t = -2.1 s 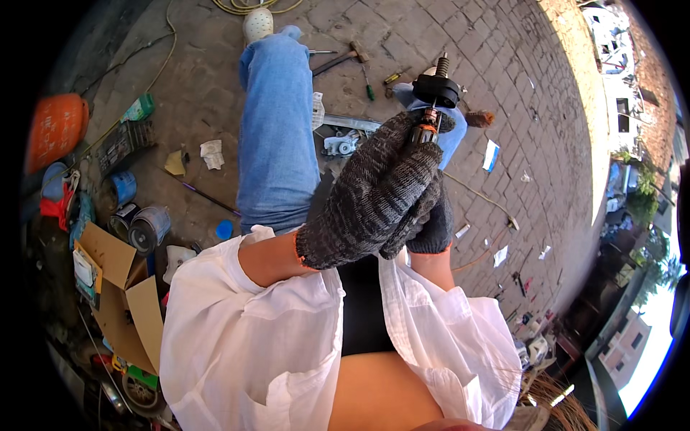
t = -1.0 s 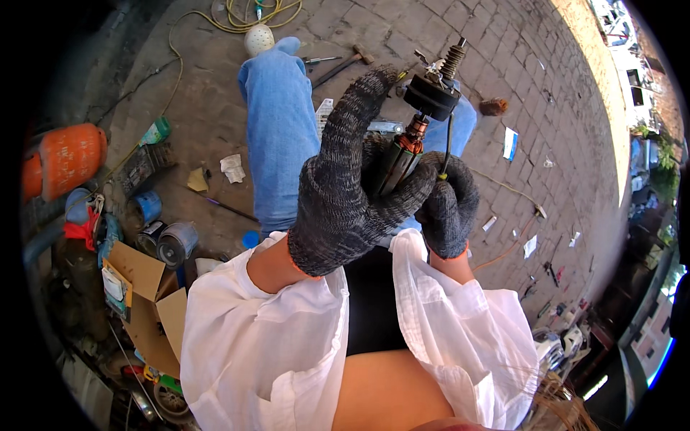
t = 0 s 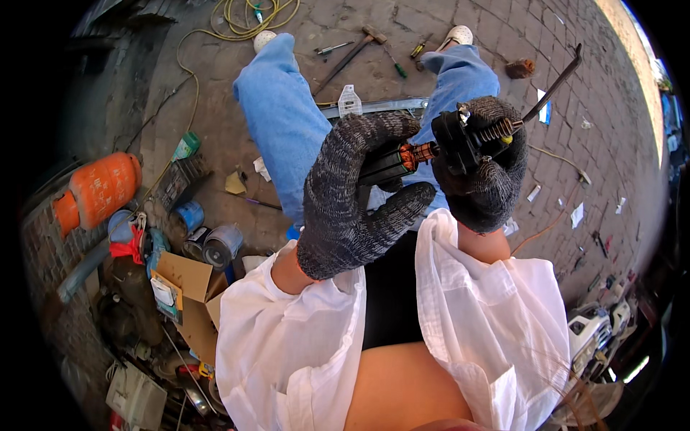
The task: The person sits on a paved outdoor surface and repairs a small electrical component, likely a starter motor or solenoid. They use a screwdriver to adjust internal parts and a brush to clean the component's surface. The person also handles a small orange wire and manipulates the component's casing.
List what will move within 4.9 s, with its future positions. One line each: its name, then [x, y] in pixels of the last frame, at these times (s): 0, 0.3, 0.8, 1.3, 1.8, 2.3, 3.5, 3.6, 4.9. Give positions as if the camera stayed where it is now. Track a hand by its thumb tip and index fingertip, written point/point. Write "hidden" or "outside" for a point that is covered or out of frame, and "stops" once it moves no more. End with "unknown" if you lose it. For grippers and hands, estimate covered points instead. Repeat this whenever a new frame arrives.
motor armature with worm shaft: [426, 152] [432, 151] [430, 147] [431, 157] [439, 184] [405, 108] [409, 115] [407, 113] [402, 112]
bent screwdriver with black and yellow handle: [520, 123] [523, 121] [517, 116] [500, 124] [516, 162] [487, 122] [444, 160] stops
left hand: [422, 186]/[403, 126] [412, 186]/[400, 131] [410, 184]/[384, 132] [407, 185]/[400, 163] [406, 189]/[398, 164] [359, 142]/[407, 146] [384, 169]/[377, 121] [381, 168]/[376, 120] [379, 161]/[356, 109]
right hand: [470, 167]/[478, 99] [480, 167]/[479, 105] [480, 169]/[473, 97] [453, 192]/[464, 101] [434, 180]/[456, 116] [450, 160]/[455, 94] [443, 174]/[432, 147] stops

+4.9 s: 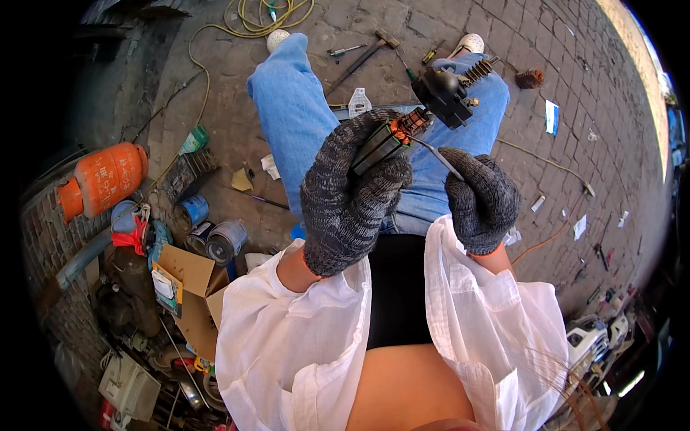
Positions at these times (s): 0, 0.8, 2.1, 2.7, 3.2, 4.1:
motor armature with worm shaft: [419, 119] [418, 123] [400, 97] [345, 115] [403, 94] [434, 112]
bent screwdriver with black and yellow handle: [453, 170] [455, 170] [460, 94] [362, 73] stops
left hand: [395, 165]/[374, 112] [399, 176]/[379, 128] [366, 126]/[386, 117] [319, 123]/[334, 129] [326, 103]/[338, 93] [222, 113]/[243, 128]
right hand: [453, 176]/[449, 153] [446, 184]/[446, 153] [452, 111]/[450, 90] [410, 72]/[405, 68] [431, 86]/[419, 79] [458, 90]/[438, 81]

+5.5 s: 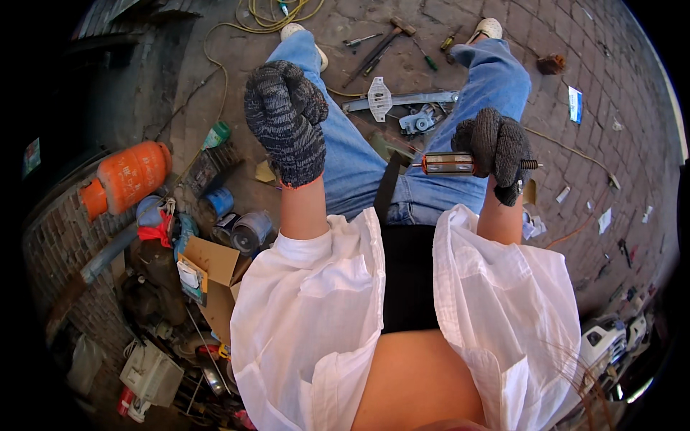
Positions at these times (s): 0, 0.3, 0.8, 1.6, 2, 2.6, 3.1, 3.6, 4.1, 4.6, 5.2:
motor armature with worm shaft: [466, 163] [508, 128] [491, 109] [456, 107] [500, 83] [442, 85] [419, 99] [422, 93] [408, 96] [399, 76] [450, 75]
thin copper wire strand: hidden [454, 137] [463, 164] [440, 172] [445, 160] [395, 178] [394, 164] [393, 154] [307, 141] [317, 155] [328, 172]
left hand: [271, 76]/[289, 66] [399, 132]/[396, 112] [441, 199]/[429, 193] [426, 226]/[423, 212] [392, 239]/[393, 228] [371, 254]/[376, 233] [449, 270]/[427, 254] [385, 224]/[384, 209] [228, 182]/[246, 191] [358, 271]/[398, 233] [208, 253]/[220, 218]
right hand: [526, 189]/[512, 152] [566, 140]/[536, 79] [529, 78]/[491, 51] [463, 77]/[464, 62] [507, 54]/[496, 53] [440, 61]/[449, 57] [393, 90]/[414, 80] [420, 69]/[424, 70] [419, 95]/[420, 82] [406, 73]/[410, 67] [455, 64]/[445, 58]

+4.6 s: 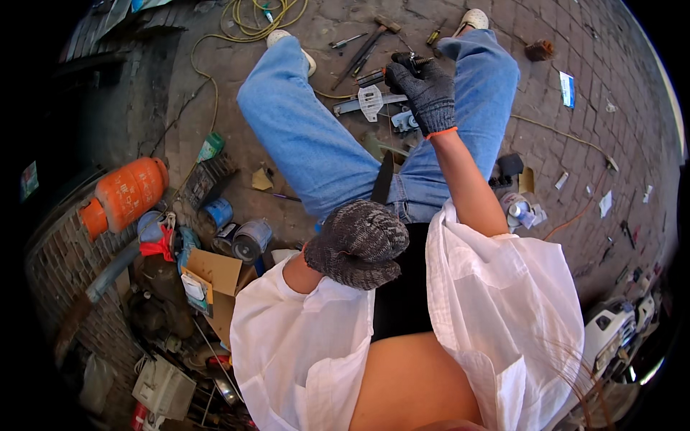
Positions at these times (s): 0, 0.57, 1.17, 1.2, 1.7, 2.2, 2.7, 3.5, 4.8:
motor armature with worm shaft: [385, 73] [436, 69] [451, 69] [456, 70] [491, 102] [458, 123] [443, 172] [431, 139] [421, 170]
thin copper wire strand: [305, 159] [317, 175] [278, 167] [283, 170] hidden hidden hidden hidden hidden
left hand: [353, 273]/[391, 233] [203, 264]/[212, 229] [130, 286]/[130, 277] [130, 285]/[130, 278] [145, 207]/[149, 209] [162, 185]/[152, 188] [378, 193]/[392, 169] [386, 170]/[387, 149] [382, 205]/[390, 180]
right hand: [392, 70]/[395, 64] [440, 57]/[430, 52] [457, 54]/[447, 51] [458, 55]/[447, 52] [503, 79]/[499, 70] [459, 116]/[459, 93] [454, 180]/[456, 146] [462, 115]/[425, 85] [421, 163]/[418, 136]

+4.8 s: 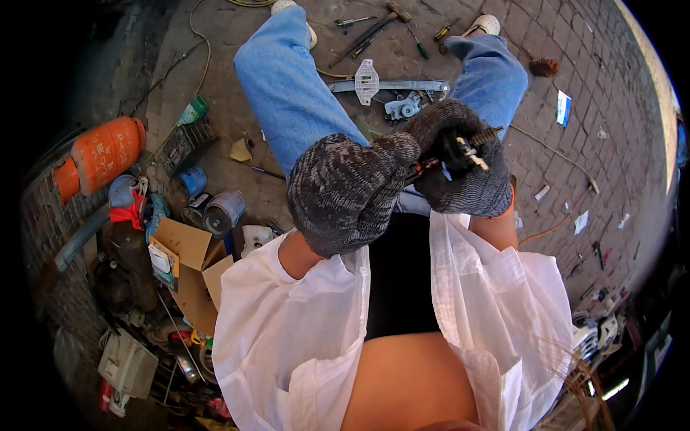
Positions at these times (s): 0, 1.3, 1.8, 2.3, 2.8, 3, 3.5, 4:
motor armature with worm shaft: [433, 162] [448, 147] [501, 67] [491, 128] [430, 93] [435, 89] [483, 41] [496, 19]
thin copper wire strand: hidden [331, 126] [362, 124] [332, 115] [266, 158] [275, 140] [334, 125] [426, 164]
left hand: [382, 192]/[396, 166] [244, 122]/[227, 100] [252, 199]/[239, 172] [175, 148]/[167, 123] [145, 200]/[125, 197] [127, 223]/[112, 214] [172, 190]/[161, 175] [343, 197]/[349, 181]
right hand: [435, 154]/[435, 126] [441, 167]/[442, 138] [518, 77]/[509, 64] [509, 125]/[484, 109] [426, 109]/[435, 78] [448, 82]/[444, 67] [503, 46]/[506, 40] [513, 19]/[513, 18]

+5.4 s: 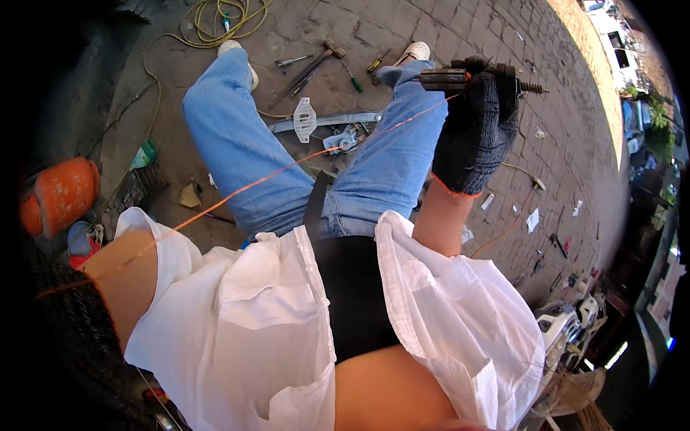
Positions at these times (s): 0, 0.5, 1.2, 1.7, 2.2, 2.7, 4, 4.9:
motor armature with worm shaft: [465, 80] [460, 92] [461, 73] [469, 77] [440, 89] [423, 101] [476, 116] [469, 86]
thin copper wire strand: [259, 181] [384, 159] [292, 185] hidden hidden hidden hidden hidden
thin copper wire strand: hidden hidden hidden hidden hidden hidden [417, 144] [382, 133]
left hand: [197, 99]/[179, 68] [234, 81]/[217, 60] [134, 78]/[109, 59] [236, 131]/[213, 92] [420, 139]/[416, 106] [391, 156]/[407, 134] [338, 156]/[357, 128] [273, 187]/[277, 166]
right hand: [483, 82]/[492, 70] [480, 95]/[480, 81] [475, 74]/[484, 62] [483, 80]/[494, 73] [444, 92]/[453, 77] [413, 108]/[419, 74] [498, 96]/[496, 106] [485, 68]/[478, 65]

